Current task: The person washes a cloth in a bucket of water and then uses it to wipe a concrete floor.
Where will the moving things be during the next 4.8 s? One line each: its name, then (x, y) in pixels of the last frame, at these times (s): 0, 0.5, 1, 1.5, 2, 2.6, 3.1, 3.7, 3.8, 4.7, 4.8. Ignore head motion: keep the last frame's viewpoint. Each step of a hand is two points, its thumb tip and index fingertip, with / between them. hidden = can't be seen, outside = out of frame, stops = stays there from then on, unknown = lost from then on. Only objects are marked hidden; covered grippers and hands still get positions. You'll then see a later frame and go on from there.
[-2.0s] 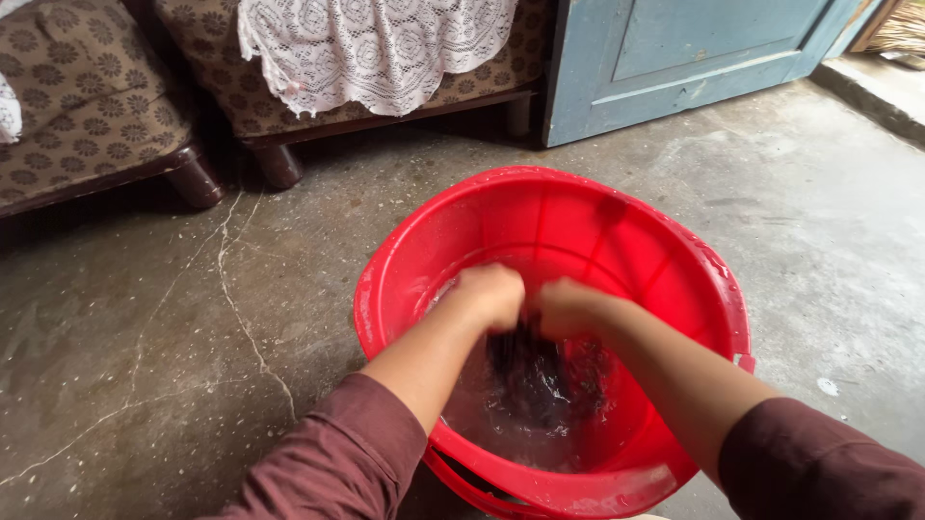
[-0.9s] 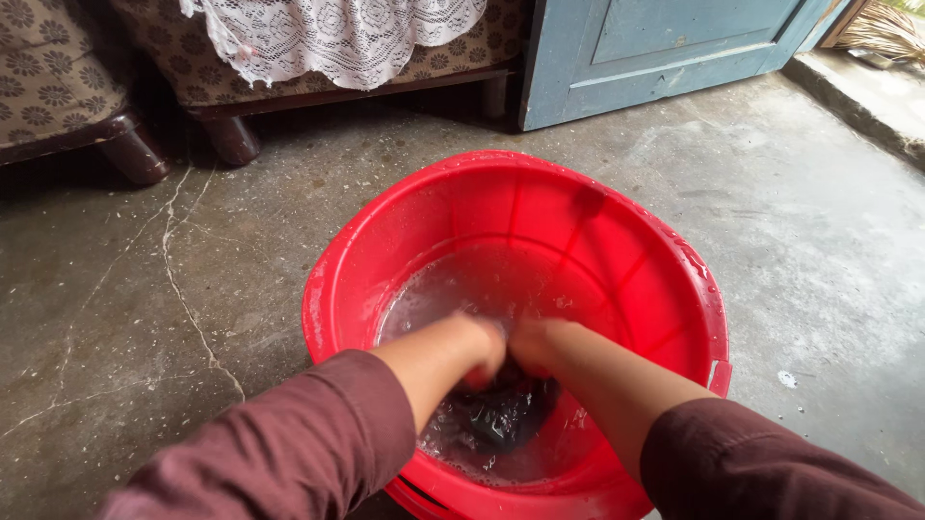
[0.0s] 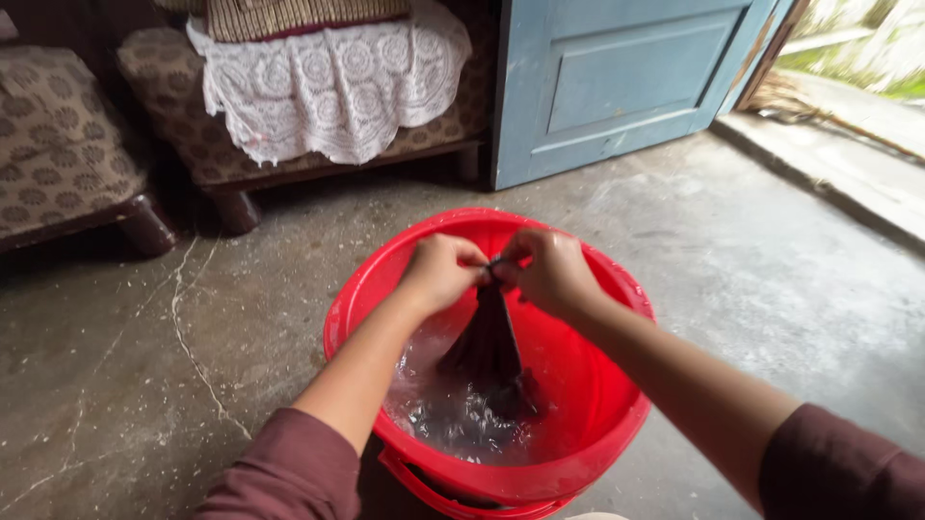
dark grey cloth: (488, 344) (470, 253) (469, 334) (475, 294) (509, 319) (501, 329) (489, 333) (470, 328) (470, 321) (499, 329) (494, 326)
left hand: (486, 276)/(487, 268) (483, 279)/(467, 244) (461, 308)/(459, 259) (427, 290)/(423, 265) (524, 376)/(524, 315) (478, 298)/(492, 278) (472, 326)/(484, 294) (488, 368)/(486, 333) (487, 360)/(484, 329) (484, 320)/(495, 294) (484, 332)/(481, 311)
right hand: (501, 271)/(508, 267) (519, 66)/(534, 75) (517, 361)/(512, 298) (504, 314)/(523, 274) (524, 316)/(514, 274) (505, 289)/(482, 313) (492, 360)/(497, 319) (499, 328)/(492, 306) (497, 330)/(493, 298) (499, 353)/(505, 327) (500, 334)/(503, 318)

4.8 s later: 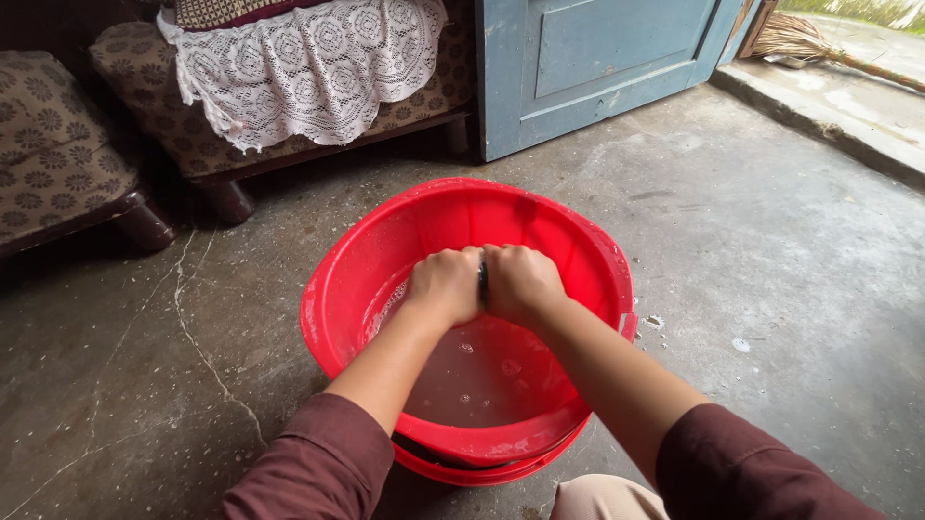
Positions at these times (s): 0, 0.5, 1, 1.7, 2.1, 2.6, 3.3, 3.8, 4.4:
dark grey cloth: (483, 282) (463, 294) (466, 269) (497, 278) (477, 285) (467, 270) (507, 281) (492, 318) (505, 337)
left hand: (473, 287)/(470, 268) (478, 313)/(482, 288) (462, 293)/(457, 265) (485, 256)/(498, 242) (468, 273)/(467, 271) (460, 286)/(458, 267) (528, 321)/(523, 302) (510, 360)/(506, 346) (488, 376)/(458, 343)
right hand: (489, 289)/(491, 273) (479, 274)/(475, 265) (474, 284)/(478, 212) (474, 302)/(491, 300) (487, 299)/(491, 289) (477, 279)/(480, 234) (507, 243)/(529, 236) (490, 281)/(504, 270) (540, 327)/(538, 296)

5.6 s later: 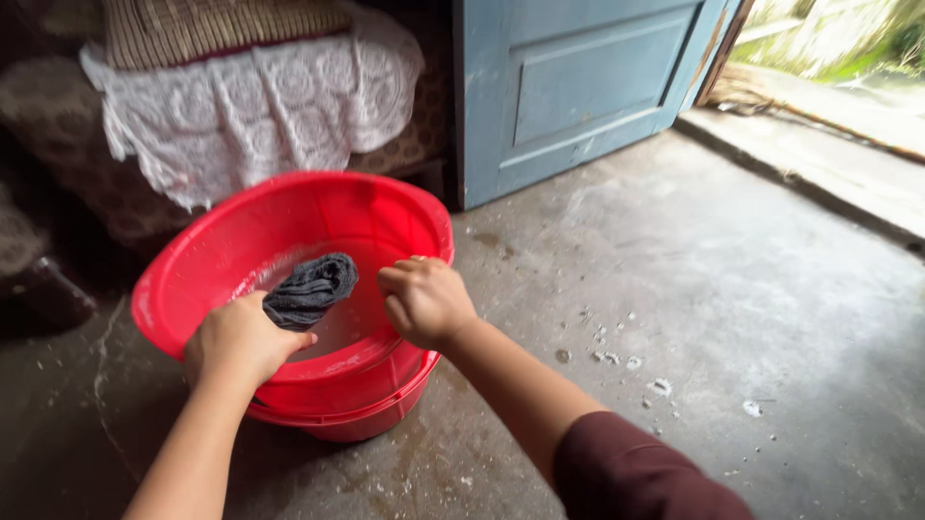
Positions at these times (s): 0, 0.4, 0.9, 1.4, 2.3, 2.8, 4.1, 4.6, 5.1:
dark grey cloth: (308, 292) (402, 242) outside outside outside outside outside outside outside
left hand: (309, 340)/(269, 310) (446, 297)/(359, 263) outside unknown
right hand: (390, 302)/(395, 296) (649, 510)/(604, 457) outside unknown

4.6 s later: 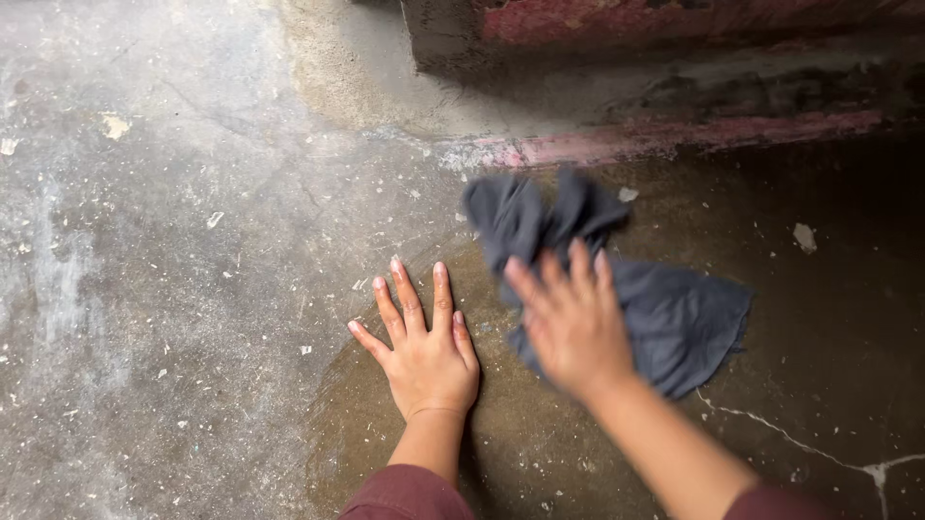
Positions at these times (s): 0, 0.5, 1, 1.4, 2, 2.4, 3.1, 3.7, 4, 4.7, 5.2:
dark grey cloth: (593, 282) (578, 351) (590, 322) outside outside (674, 408) outside (681, 217) (686, 165) (543, 157) (637, 412)
left hand: (455, 313)/(438, 263) (456, 296)/(437, 243) (454, 291)/(433, 245) (432, 357)/(440, 304) (473, 451)/(488, 398) (474, 399)/(474, 345) (478, 302)/(485, 251) (473, 302)/(479, 248) (463, 324)/(466, 270) (465, 333)/(439, 270) (438, 358)/(452, 302)
right hand: (525, 314)/(512, 263) (504, 374)/(485, 326) (530, 322)/(515, 280) outside outside (652, 422)/(643, 370) (726, 492)/(768, 458) (629, 199)/(664, 163) (640, 148)/(670, 111) (518, 174)/(506, 130) (555, 385)/(597, 343)

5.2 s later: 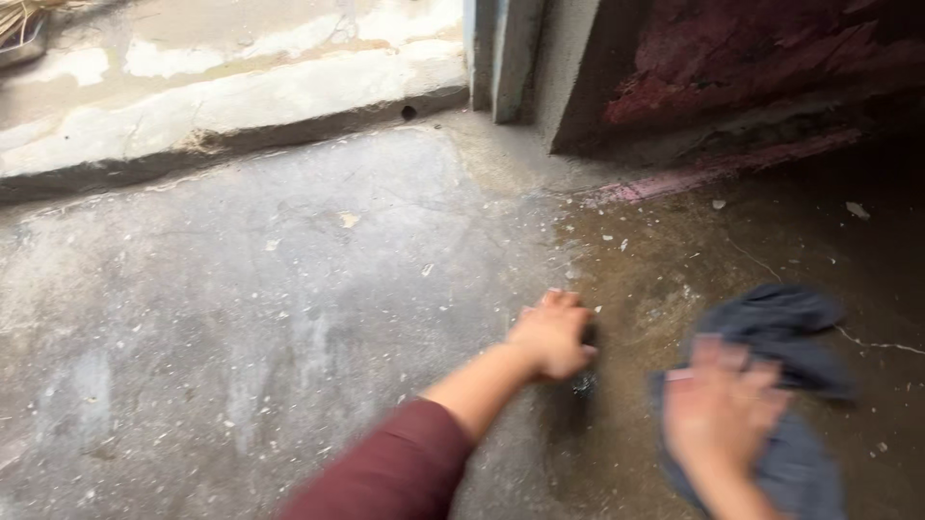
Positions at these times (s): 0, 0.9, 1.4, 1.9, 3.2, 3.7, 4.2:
dark grey cloth: (759, 390) (492, 213) (537, 323) (325, 437) (503, 194) (473, 162) (447, 135)
left hand: (590, 352)/(587, 311) (246, 287)/(243, 267) (251, 300)/(243, 274) (197, 306)/(197, 290) (258, 252)/(237, 215) stops
right hand: (678, 380)/(709, 339) (477, 239)/(473, 208) (466, 333)/(470, 285) (251, 484)/(235, 453) (474, 239)/(491, 202) unknown

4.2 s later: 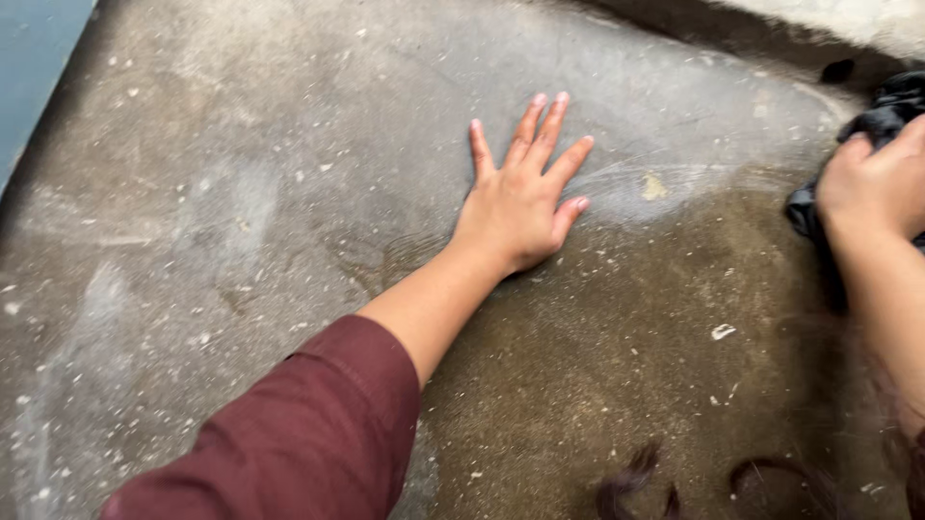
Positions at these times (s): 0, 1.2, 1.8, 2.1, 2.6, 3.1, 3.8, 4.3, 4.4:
dark grey cloth: (874, 159) hidden (721, 427) (736, 419) (867, 389) outside (803, 228) (778, 113) (717, 83)
left hand: (581, 201)/(585, 139) (578, 199)/(578, 176) (630, 290)/(638, 252) (682, 289)/(688, 245) (805, 274)/(822, 231) outside (450, 61)/(486, 23) (447, 38)/outside (451, 41)/outside

